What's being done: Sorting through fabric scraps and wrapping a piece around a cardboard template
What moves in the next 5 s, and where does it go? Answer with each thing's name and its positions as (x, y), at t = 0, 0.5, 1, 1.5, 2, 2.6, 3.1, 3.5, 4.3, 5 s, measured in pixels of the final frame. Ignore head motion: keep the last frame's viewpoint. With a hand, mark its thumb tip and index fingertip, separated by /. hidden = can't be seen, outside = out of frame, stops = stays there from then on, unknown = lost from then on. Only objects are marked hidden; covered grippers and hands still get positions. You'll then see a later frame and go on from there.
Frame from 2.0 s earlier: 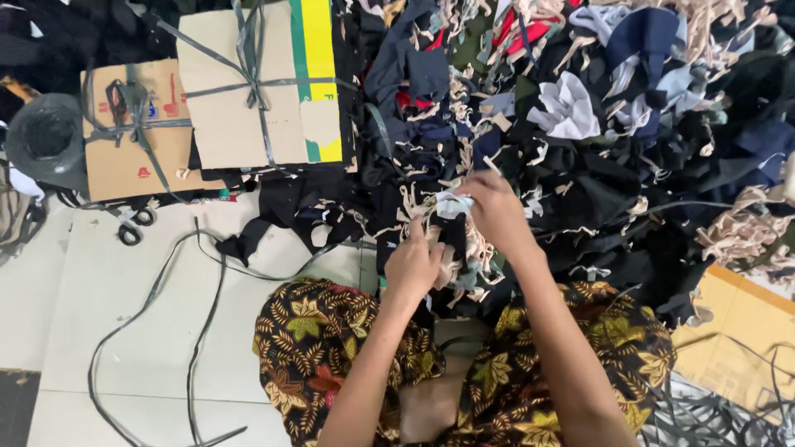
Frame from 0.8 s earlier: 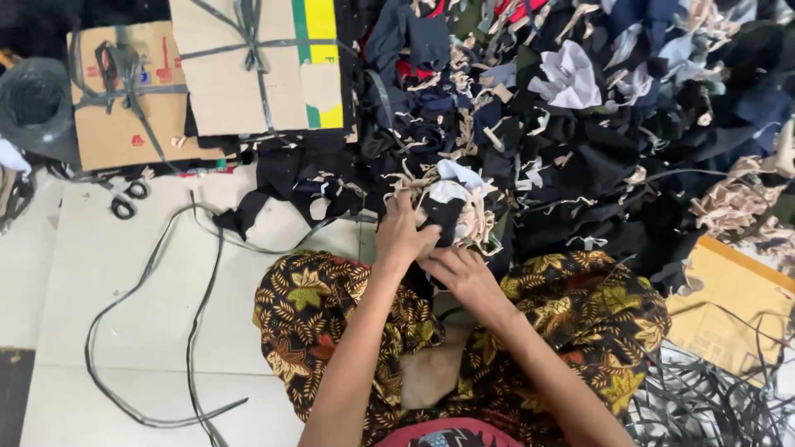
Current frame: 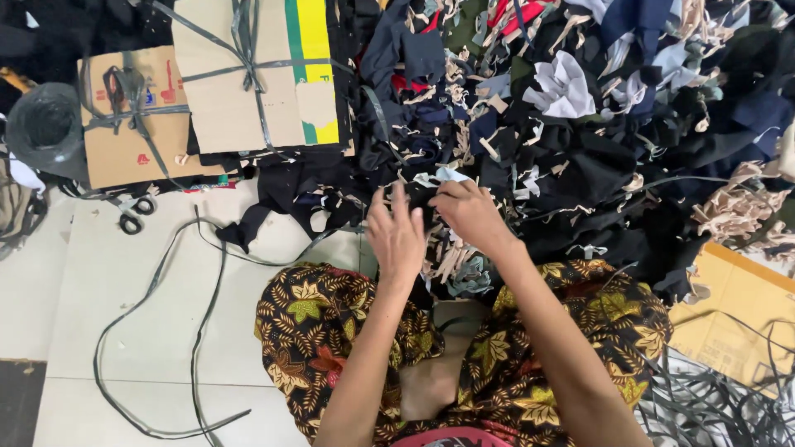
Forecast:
left hand: (415, 207)/(397, 184) (445, 221)/(432, 189) (445, 233)/(438, 198) (426, 281)/(412, 261) (397, 274)/(388, 253) (409, 271)/(399, 260) (447, 290)/(428, 272) (429, 278)/(428, 268) (337, 191)/(352, 195) (357, 207)/(339, 219)
right hand: (436, 208)/(438, 206) (467, 237)/(468, 225) (472, 209)/(467, 205) (467, 291)/(482, 264) (471, 272)/(467, 266) (452, 271)/(452, 267) (459, 277)/(453, 261) (449, 267)/(438, 249) (348, 179)/(351, 191) (357, 201)/(359, 184)

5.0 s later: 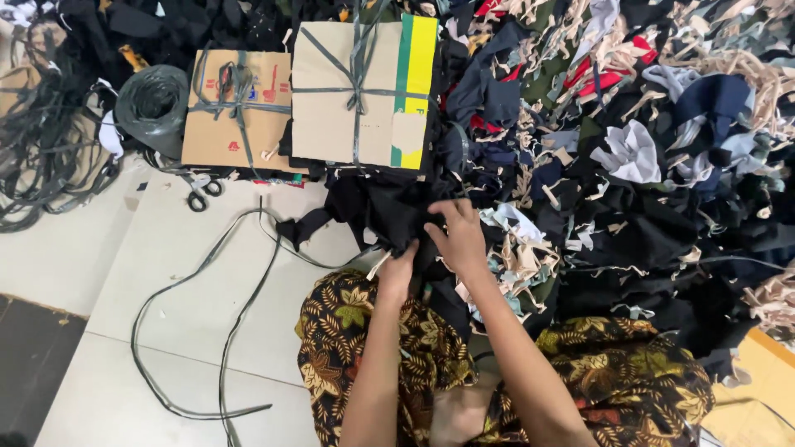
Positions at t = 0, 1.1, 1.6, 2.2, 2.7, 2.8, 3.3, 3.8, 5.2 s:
black fabric strip: (397, 214) (484, 231) (651, 212) (553, 210) (518, 227) (532, 235) (531, 204) (494, 251) (500, 247)
left hand: (424, 229)/(398, 237) (466, 210)/(472, 181) (437, 256)/(443, 209) (319, 209)/(316, 200) (482, 221)/(484, 210) (501, 240)/(501, 205) (546, 177)/(522, 151) (500, 230)/(498, 218) (444, 196)/(452, 192)
right hand: (429, 223)/(434, 208) (477, 199)/(476, 204) (693, 169)/(693, 196) (561, 204)/(566, 187) (552, 215)/(556, 197) (556, 224)/(556, 206) (610, 201)/(563, 186) (595, 171)/(582, 188) (495, 189)/(478, 189)

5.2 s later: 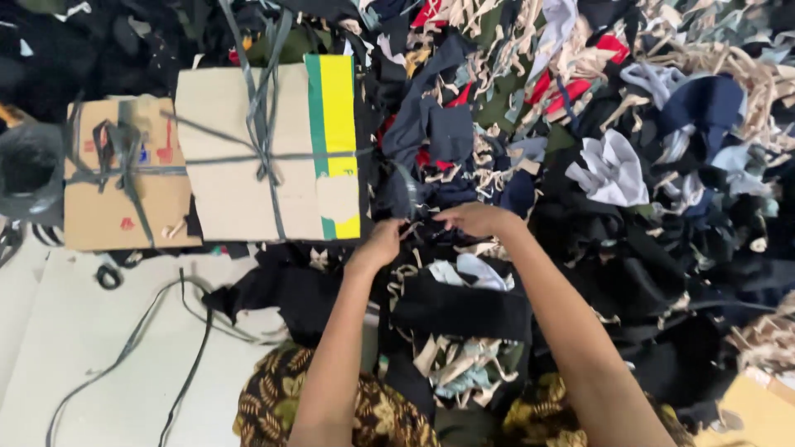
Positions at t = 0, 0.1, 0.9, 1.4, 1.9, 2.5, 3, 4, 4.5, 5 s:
tied cardboard bundle with yellow-green stripe: (267, 151) (267, 151) (267, 151) (267, 151) (255, 75) (272, 112) stops
black fabric strip: (460, 310) (460, 310) (460, 310) (460, 310) (460, 310) (460, 310) (460, 310) (464, 279) stops
left hand: (399, 229)/(408, 221) (405, 224)/(409, 213) (397, 215)/(412, 211) (346, 256)/(348, 245) (309, 136)/(303, 130) (389, 231)/(396, 227) (347, 231)/(349, 226) (392, 258)/(387, 255) (451, 291)/(447, 250) (462, 306)/(449, 270)
right hand: (454, 220)/(435, 220) (453, 189)/(437, 192) (488, 238)/(451, 228) (434, 193)/(431, 172) (349, 130)/(304, 80) (473, 218)/(465, 203) (505, 263)/(493, 253) (519, 271)/(525, 262) (455, 319)/(457, 283) (457, 318)/(456, 286)

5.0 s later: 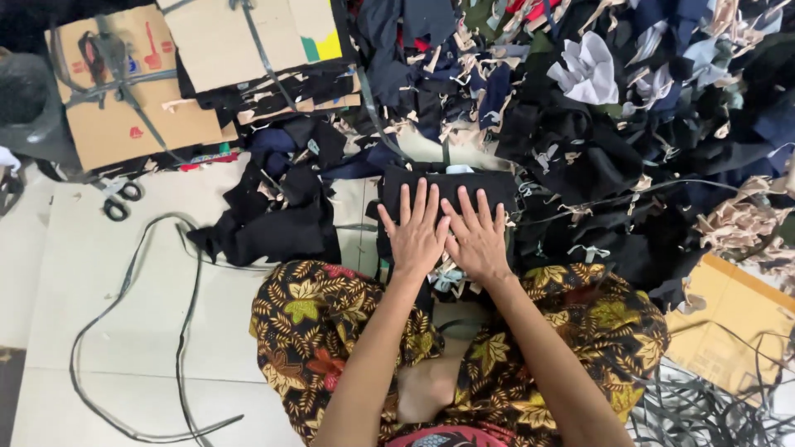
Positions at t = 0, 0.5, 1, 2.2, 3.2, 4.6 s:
black fabric strip: hidden hidden hidden (325, 255) (355, 231) (497, 275)
left hand: (448, 220)/(435, 187) (450, 219)/(435, 187) (428, 232)/(413, 191) (323, 229)/(318, 216) (299, 242)/(332, 262) (464, 306)/(461, 291)
right hand: (444, 231)/(441, 201) (442, 276)/(444, 273) (439, 272)/(438, 264) (360, 196)/(359, 188) (363, 216)/(371, 200) (522, 257)/(505, 256)

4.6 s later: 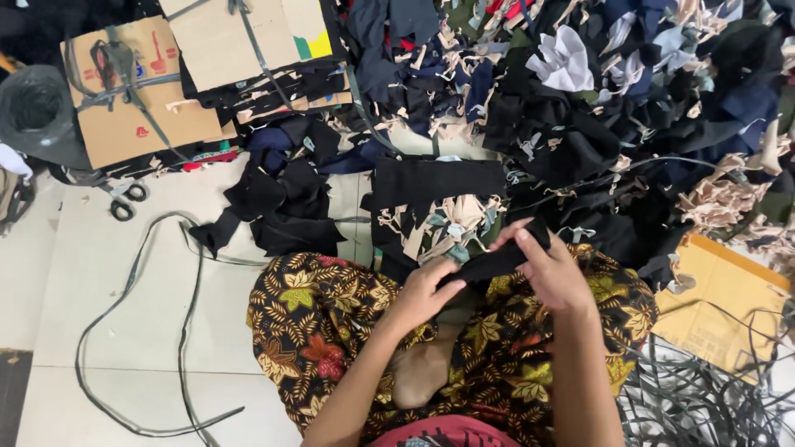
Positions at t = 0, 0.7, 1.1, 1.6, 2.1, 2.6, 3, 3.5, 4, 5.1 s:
black fabric strip: (494, 257) (442, 301) (450, 246) (442, 218) (439, 219) (442, 222) (442, 222) (442, 222) (442, 222) (452, 219)
left hand: (463, 286)/(460, 273) (461, 286)/(461, 284) (410, 231)/(411, 224) (385, 203)/(379, 200) (395, 192)/(388, 170) (385, 164)/(379, 156) (384, 156)/(379, 152) (380, 153)/(378, 151) (382, 158)/(379, 155) (418, 204)/(415, 201)
right hand: (516, 231)/(500, 232) (475, 285)/(462, 253) (500, 233)/(497, 228) (496, 202)/(495, 192) (479, 186)/(474, 171) (489, 167)/(494, 167) (478, 175)/(479, 166) (473, 177)/(473, 169) (478, 167)/(481, 159) (499, 203)/(498, 196)

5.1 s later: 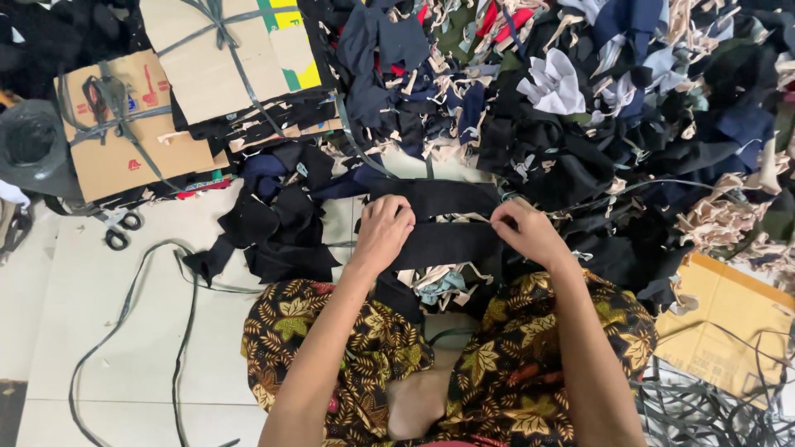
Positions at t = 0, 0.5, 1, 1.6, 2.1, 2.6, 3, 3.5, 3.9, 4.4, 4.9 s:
black fabric strip: hidden hidden (285, 262) (264, 272) (340, 272) (437, 284) (432, 280) (429, 278) (416, 291) stops
black fabric scrap: hidden hidden hidden hidden hidden (283, 257) (283, 257) (283, 257) (283, 257) (258, 255) (281, 238)
left hand: (410, 228)/(408, 225) (399, 206)/(392, 185) (430, 245)/(417, 208) (329, 240)/(321, 240) (325, 269)/(317, 256) (390, 261)/(385, 249) (373, 245)/(367, 243) (377, 249)/(361, 235) (345, 247)/(335, 241) (285, 234)/(285, 232) (234, 211)/(233, 235)
right hand: (492, 226)/(492, 219) (498, 212)/(506, 202) (477, 228)/(480, 221) (371, 257)/(363, 240) (393, 224)/(397, 208) (496, 277)/(501, 259) (503, 265)/(505, 256) (506, 258)/(515, 248) (467, 269)/(470, 264) (409, 270)/(405, 263) (342, 287)/(335, 279)

